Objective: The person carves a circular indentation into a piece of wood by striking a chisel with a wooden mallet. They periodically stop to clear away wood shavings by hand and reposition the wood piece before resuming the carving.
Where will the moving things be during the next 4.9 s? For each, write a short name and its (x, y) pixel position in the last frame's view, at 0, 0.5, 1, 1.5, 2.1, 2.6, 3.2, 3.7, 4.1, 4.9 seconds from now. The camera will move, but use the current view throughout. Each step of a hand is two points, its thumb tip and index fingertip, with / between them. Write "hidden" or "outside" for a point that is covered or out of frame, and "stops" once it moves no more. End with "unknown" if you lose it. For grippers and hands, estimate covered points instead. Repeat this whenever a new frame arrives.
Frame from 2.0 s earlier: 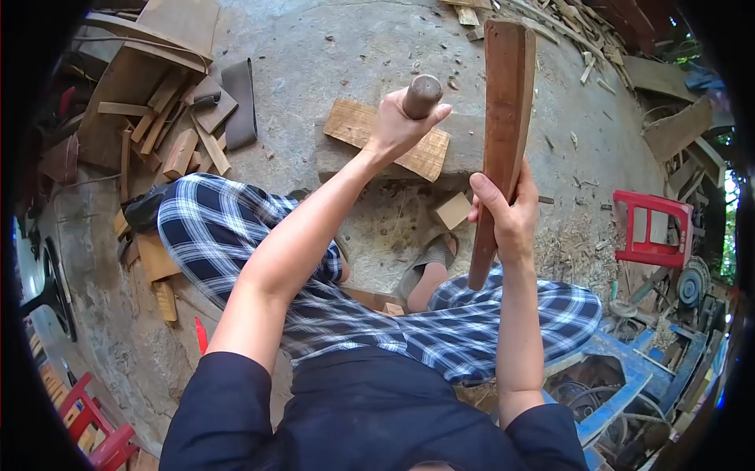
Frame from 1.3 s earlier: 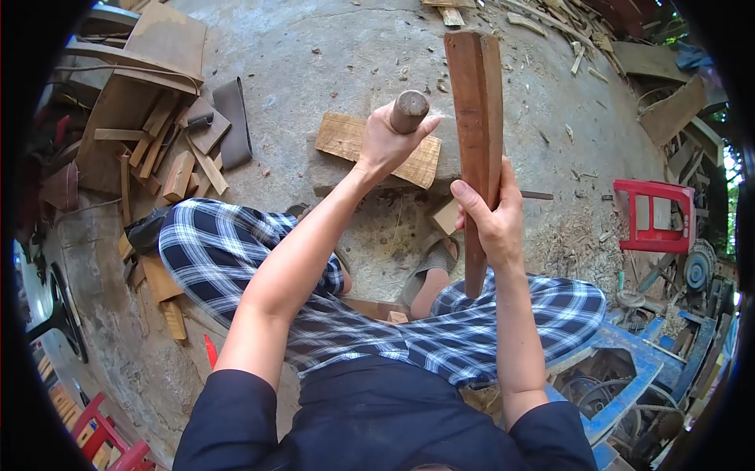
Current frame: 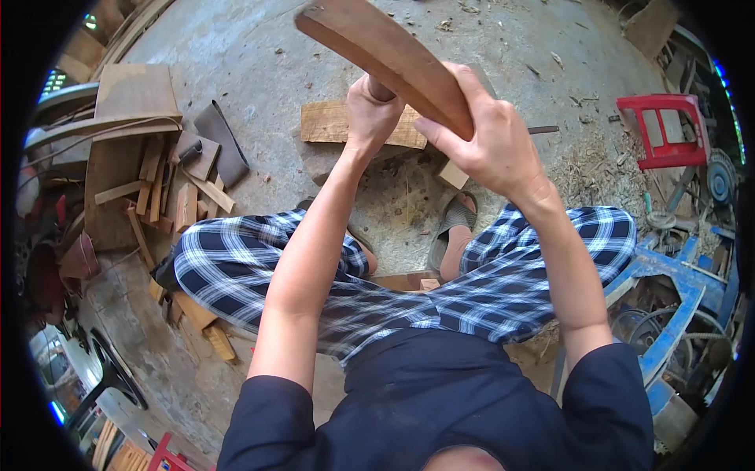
wooden-handled chisel: (380, 89) (368, 90) (327, 80) (348, 80) (375, 89) (334, 69) (359, 72) (371, 75) (368, 95) (382, 73)
long reddish wooden mallet: (434, 94) (444, 101) (457, 122) (450, 118) (444, 65) (438, 105) (448, 81) (422, 68) (408, 91) (456, 138)
left hand: (414, 80)/(406, 77) (401, 89)/(394, 88) (364, 67)/(349, 72) (388, 75)/(373, 81) (404, 84)/(393, 90) (369, 68)/(362, 74) (392, 66)/(381, 81) (399, 70)/(390, 72) (400, 78)/(394, 76) (409, 70)/(400, 82)
right hand: (421, 116)/(439, 53) (421, 125)/(441, 61) (434, 130)/(451, 100) (429, 131)/(446, 99) (415, 96)/(446, 25) (422, 133)/(444, 69) (423, 113)/(451, 39) (411, 102)/(441, 16) (402, 125)/(412, 38) (442, 132)/(446, 115)

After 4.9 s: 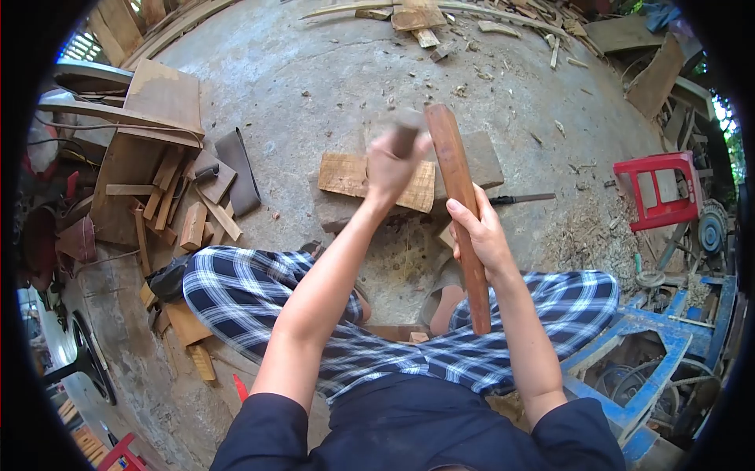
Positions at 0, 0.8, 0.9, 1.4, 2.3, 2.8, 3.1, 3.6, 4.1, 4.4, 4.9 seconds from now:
wooden-handled chisel: (403, 139) (399, 206) (395, 204) (390, 120) (377, 124) (374, 126) (402, 137) (396, 138) (377, 124) (373, 121) (422, 141)
long reddish wooden mallet: (461, 206) (475, 191) (475, 192) (482, 197) (470, 194) (462, 176) (449, 146) (449, 171) (455, 191) (457, 170) (469, 148)
wood piece with round notch: (360, 178) (366, 180) (361, 181) (339, 194) stops
left hand: (428, 139)/(418, 149) (392, 218)/(402, 185) (388, 217)/(397, 191) (417, 140)/(401, 138) (411, 123)/(398, 130) (407, 122)/(396, 133) (427, 131)/(418, 129) (422, 134)/(417, 131) (407, 117)/(397, 133) (404, 113)/(394, 133) (441, 137)/(432, 134)
right hand: (451, 201)/(455, 184) (466, 191)/(470, 176) (464, 194)/(471, 177) (468, 202)/(476, 178) (457, 202)/(468, 182) (446, 188)/(464, 157) (428, 172)/(462, 110) (430, 189)/(456, 133) (437, 204)/(460, 159) (438, 189)/(462, 140) (445, 183)/(478, 119)

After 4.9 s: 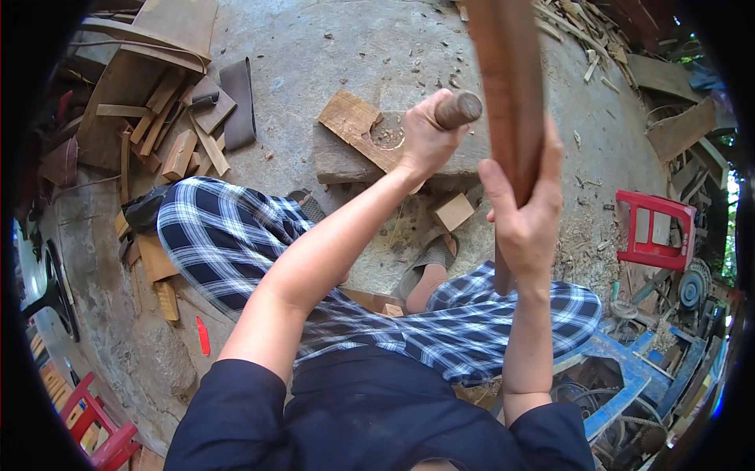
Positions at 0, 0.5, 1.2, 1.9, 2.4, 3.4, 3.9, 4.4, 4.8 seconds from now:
wooden-handled chisel: (453, 112) (426, 101) (409, 85) (439, 130) (394, 78) (436, 128) (384, 73) (437, 106) (456, 150)
long reddish wooden mallet: (517, 135) (502, 165) (485, 177) (477, 147) (488, 177) (475, 150) (507, 167) (543, 127) (509, 141)
left hand: (475, 113)/(466, 107) (457, 105)/(446, 107) (443, 84)/(427, 99) (462, 137)/(457, 124) (433, 85)/(415, 98) (459, 128)/(456, 107) (423, 71)/(407, 84) (460, 110)/(448, 103) (462, 148)/(459, 138)
right hand: (482, 164)/(533, 109) (478, 180)/(516, 137) (464, 188)/(497, 151) (457, 173)/(502, 118) (466, 187)/(497, 150) (458, 174)/(498, 117) (488, 182)/(507, 150) (512, 162)/(542, 116) (480, 168)/(521, 122)

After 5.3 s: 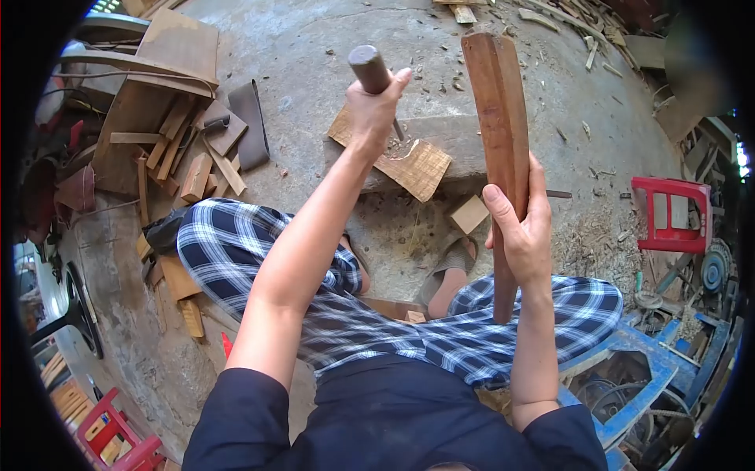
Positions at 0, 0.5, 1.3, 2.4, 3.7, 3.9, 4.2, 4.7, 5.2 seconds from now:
wooden-handled chisel: (374, 77) (438, 104) (366, 92) (443, 139) (452, 128) (440, 134) (387, 88) (407, 101) (470, 156)
long reddish wooden mallet: (508, 165) (539, 136) (510, 183) (497, 155) (524, 132) (487, 158) (501, 175) (508, 167) (515, 168)
left hand: (409, 73)/(397, 84) (460, 108)/(445, 108) (403, 86)/(390, 96) (459, 143)/(453, 135) (465, 138)/(453, 124) (462, 135)/(451, 122) (425, 92)/(407, 105) (440, 103)/(425, 115) (468, 155)/(468, 142)
right hand: (487, 187)/(511, 149) (515, 171)/(543, 123) (490, 193)/(513, 158) (472, 181)/(512, 129) (481, 163)/(524, 109) (466, 178)/(498, 122) (480, 190)/(514, 149) (484, 186)/(516, 142) (493, 184)/(524, 144)

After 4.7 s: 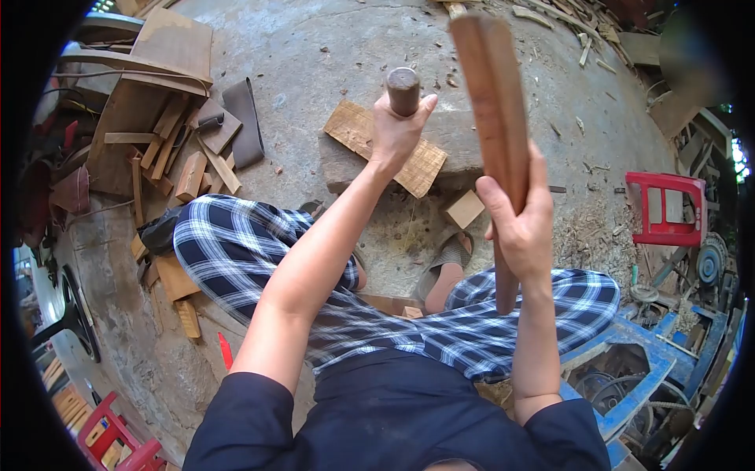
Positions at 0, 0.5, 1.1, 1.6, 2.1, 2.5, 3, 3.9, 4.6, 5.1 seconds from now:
wooden-handled chisel: (403, 95) (465, 150) (392, 93) (454, 130) (423, 104) (402, 86) (449, 116) (441, 114) (409, 97) (392, 84)
long reddish wooden mallet: (505, 159) (514, 161) (503, 170) (502, 149) (517, 165) (507, 168) (500, 138) (516, 164) (551, 118) (515, 166)
left hand: (436, 98)/(421, 110) (464, 149)/(464, 136) (426, 90)/(413, 103) (464, 130)/(457, 119) (450, 108)/(438, 113) (434, 86)/(420, 97) (469, 113)/(457, 105) (458, 115)/(448, 112) (440, 101)/(428, 104) (421, 86)/(412, 95)
right hand: (482, 177)/(512, 135) (490, 176)/(519, 137) (486, 185)/(509, 154) (489, 167)/(522, 119) (496, 183)/(523, 148) (488, 187)/(511, 154) (480, 159)/(508, 111) (494, 182)/(521, 148) (514, 156)/(548, 111) (498, 179)/(515, 155)

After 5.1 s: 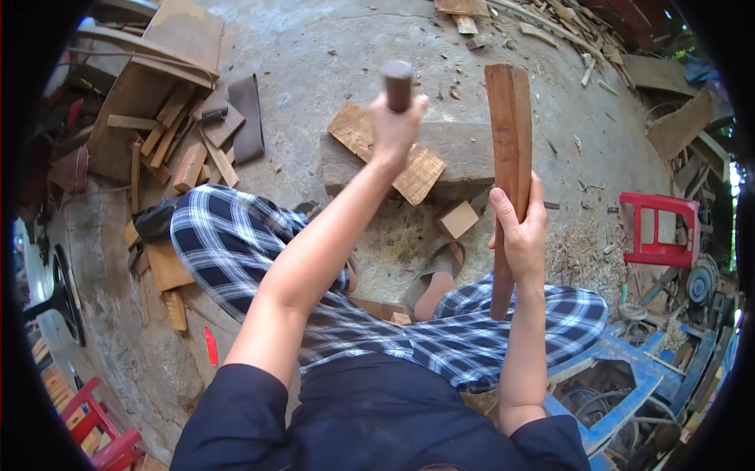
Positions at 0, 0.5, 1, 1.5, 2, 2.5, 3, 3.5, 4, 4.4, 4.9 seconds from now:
wooden-handled chisel: (399, 91) (424, 186) (415, 185) (399, 172) (371, 139) (335, 126) (340, 108) (365, 80) (382, 85) (382, 73) (379, 85)
long reddish wooden mallet: (512, 179) (477, 164) (480, 150) (478, 170) stops
wood piece with round notch: (370, 146) (391, 160) (393, 154) (394, 152) (396, 167) (437, 149) (423, 149) (423, 162) stops
left hand: (427, 95)/(417, 103) (413, 197)/(414, 159) (408, 197)/(417, 161) (399, 184)/(398, 164) (386, 154)/(379, 142) (356, 126)/(345, 120) (370, 98)/(359, 111) (400, 63)/(388, 80) (413, 73)/(403, 93) (397, 73)/(387, 58) (416, 84)/(382, 77)
right hand: (495, 190)/(513, 168) (468, 164)/(494, 150) (451, 174)/(470, 151) (410, 204)/(431, 186) (414, 192)/(412, 192) (424, 203)/(421, 189) (430, 194)/(454, 187) (429, 205)/(437, 192) stops

